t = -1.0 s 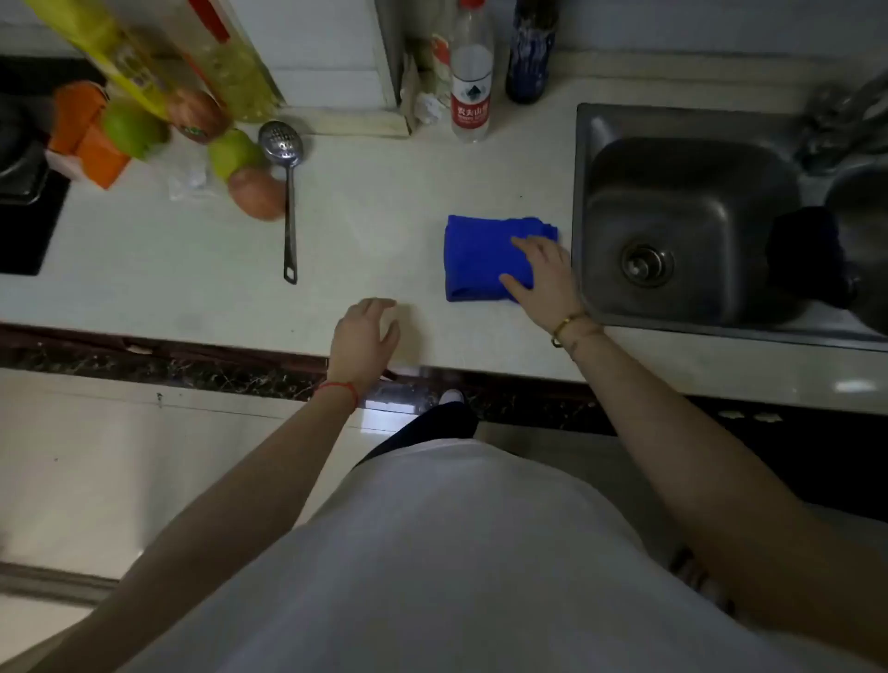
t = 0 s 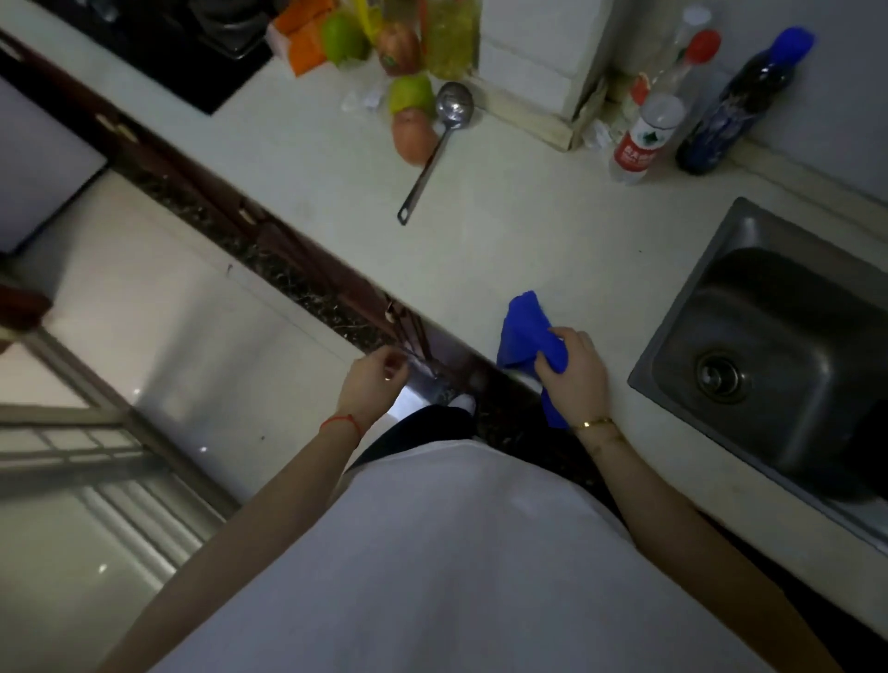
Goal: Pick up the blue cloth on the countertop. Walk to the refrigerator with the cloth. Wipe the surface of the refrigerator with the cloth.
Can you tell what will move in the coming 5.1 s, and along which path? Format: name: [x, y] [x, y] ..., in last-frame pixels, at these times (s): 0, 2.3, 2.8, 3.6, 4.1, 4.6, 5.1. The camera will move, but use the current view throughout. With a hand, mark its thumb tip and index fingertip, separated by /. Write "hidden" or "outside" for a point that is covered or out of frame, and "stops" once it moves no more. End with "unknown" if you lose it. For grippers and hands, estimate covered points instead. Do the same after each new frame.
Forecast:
blue cloth: [534, 347] [4, 104] outside outside outside outside outside
left hand: [406, 366]/[405, 362] outside outside outside outside outside outside
right hand: [542, 354]/[550, 335] outside/[23, 97] unknown

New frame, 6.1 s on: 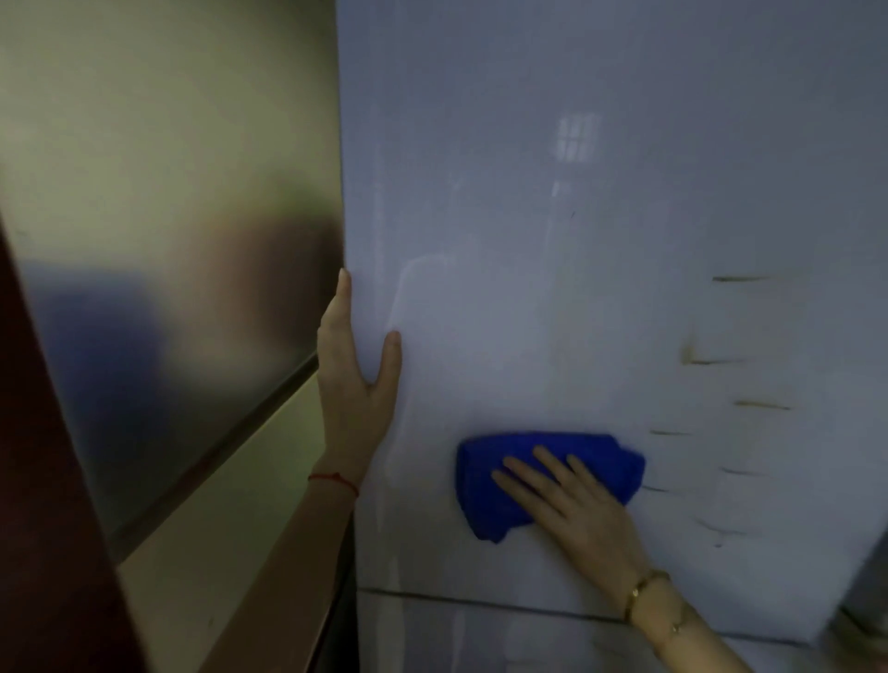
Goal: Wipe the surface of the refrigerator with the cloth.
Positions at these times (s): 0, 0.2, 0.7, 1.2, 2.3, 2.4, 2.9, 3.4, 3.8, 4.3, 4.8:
blue cloth: [545, 477] [600, 275] [610, 146] [596, 130] [648, 411] [681, 359] [636, 423] [676, 383] [690, 447] [738, 477] [768, 464]
left hand: [390, 329]/[337, 277] [391, 329]/[335, 276] [400, 297]/[343, 239] [404, 283]/[354, 222] [469, 309]/[424, 261] [471, 313]/[428, 264] [461, 330]/[425, 278] stops
right hand: [532, 500]/[502, 462] [576, 306]/[574, 252] [570, 185]/[572, 122] [556, 173]/[558, 106] [631, 429]/[609, 387] [671, 381]/[648, 340] [621, 438]/[607, 399] [658, 407]/[648, 363] [680, 461]/[666, 421] [720, 496]/[721, 451] [742, 481]/[755, 436]

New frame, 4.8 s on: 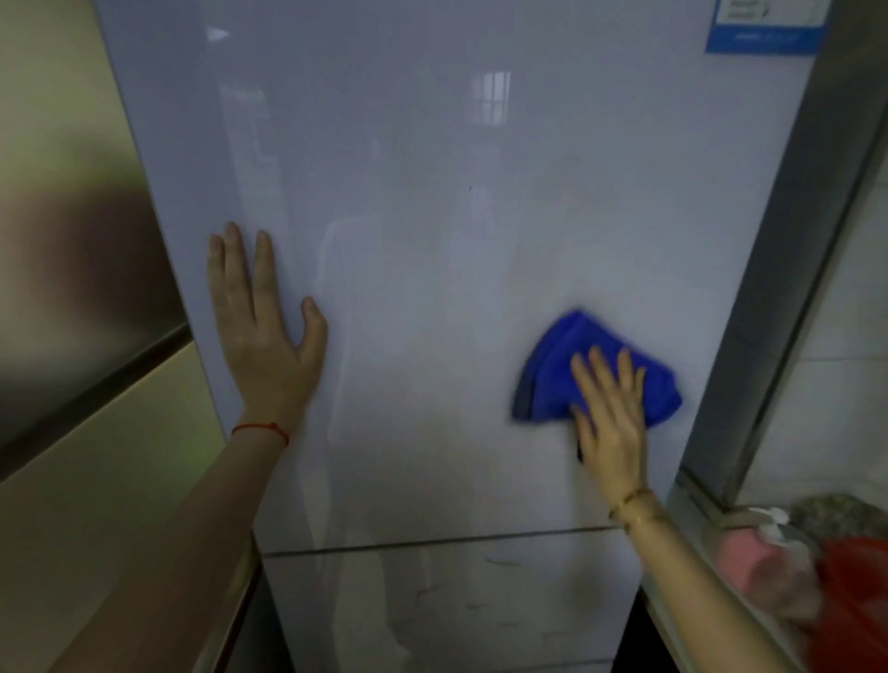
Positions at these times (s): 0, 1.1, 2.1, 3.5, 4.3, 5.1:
blue cloth: [592, 375] [492, 265] [475, 102] [610, 234] [458, 415] [422, 647]
left hand: [299, 291]/[253, 241] [300, 291]/[253, 240] [298, 291]/[255, 238] [297, 292]/[253, 241] [299, 398]/[255, 357] [330, 634]/[308, 616]
right hand: [576, 394]/[580, 352] [469, 285]/[473, 239] [441, 135]/[452, 78] [580, 255]/[601, 211] [453, 428]/[425, 409] [421, 655]/[401, 639]

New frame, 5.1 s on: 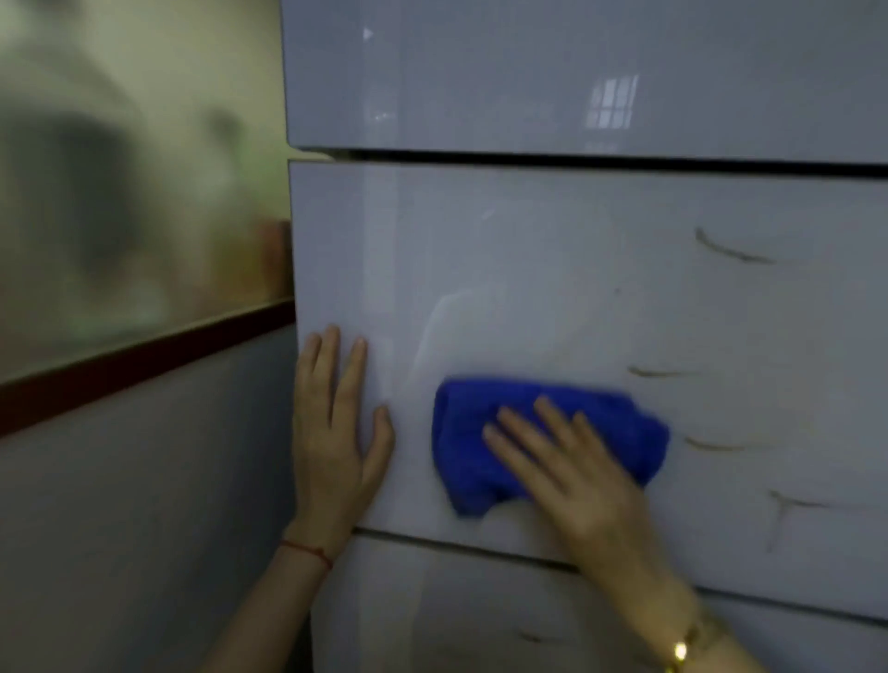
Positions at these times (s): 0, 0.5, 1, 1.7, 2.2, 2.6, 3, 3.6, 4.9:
blue cloth: [541, 438] [617, 402] [656, 327] [550, 364] [528, 368] [617, 226] [743, 314] [676, 236] [653, 520]
right hand: [536, 459]/[502, 412] [609, 424]/[588, 374] [636, 355]/[624, 298] [504, 397]/[515, 343] [483, 402]/[488, 351] [566, 236]/[585, 181] [697, 335]/[714, 283] [618, 254]/[652, 194] [627, 539]/[624, 491]

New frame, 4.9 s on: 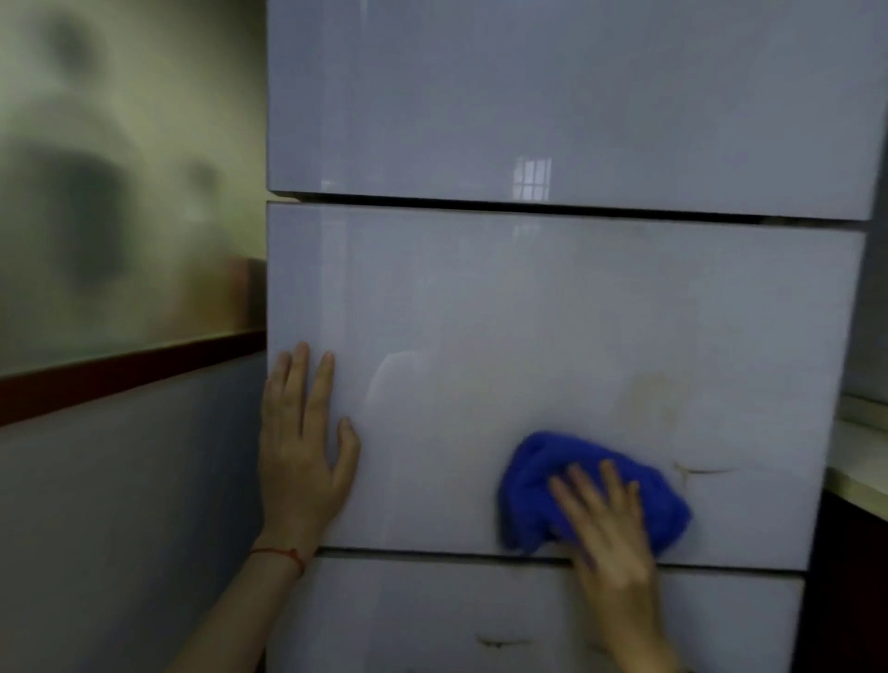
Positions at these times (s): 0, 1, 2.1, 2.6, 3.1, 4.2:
blue cloth: [587, 495] [686, 396] [547, 231] [674, 272] [696, 305] [497, 571]
left hand: [339, 412]/[318, 357] [338, 411]/[317, 358] [340, 412]/[317, 356] [339, 411]/[318, 357] [339, 412]/[317, 359] [346, 667]/[326, 602]
right hand: [569, 519]/[561, 471] [658, 410]/[668, 373] [512, 245]/[524, 197] [645, 291]/[666, 246] [665, 314]/[688, 274] [486, 592]/[469, 548]

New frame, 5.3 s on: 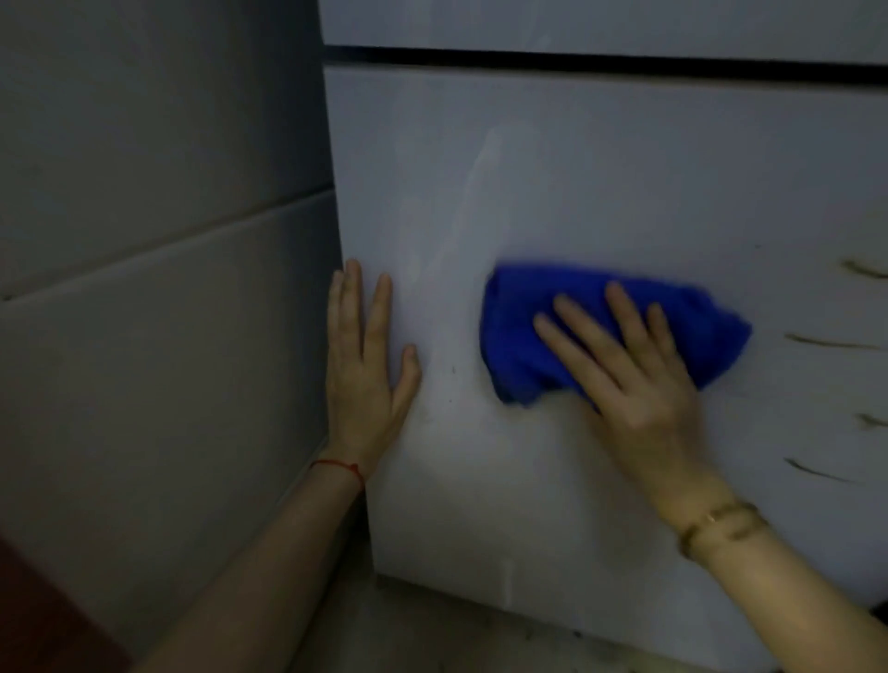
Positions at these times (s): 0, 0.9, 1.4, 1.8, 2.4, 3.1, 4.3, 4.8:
blue cloth: [604, 330] [707, 391] [731, 427] [657, 474] [643, 493] outside [783, 419] [820, 360]
left hand: [409, 335]/[375, 272] [521, 291]/[503, 211] [528, 278]/[508, 203] stops
right hand: [588, 346]/[559, 304] [705, 408]/[674, 361] [732, 440]/[709, 389] [645, 496]/[615, 455] [633, 514]/[606, 478] outside [753, 447]/[767, 384] [813, 388]/[819, 322]

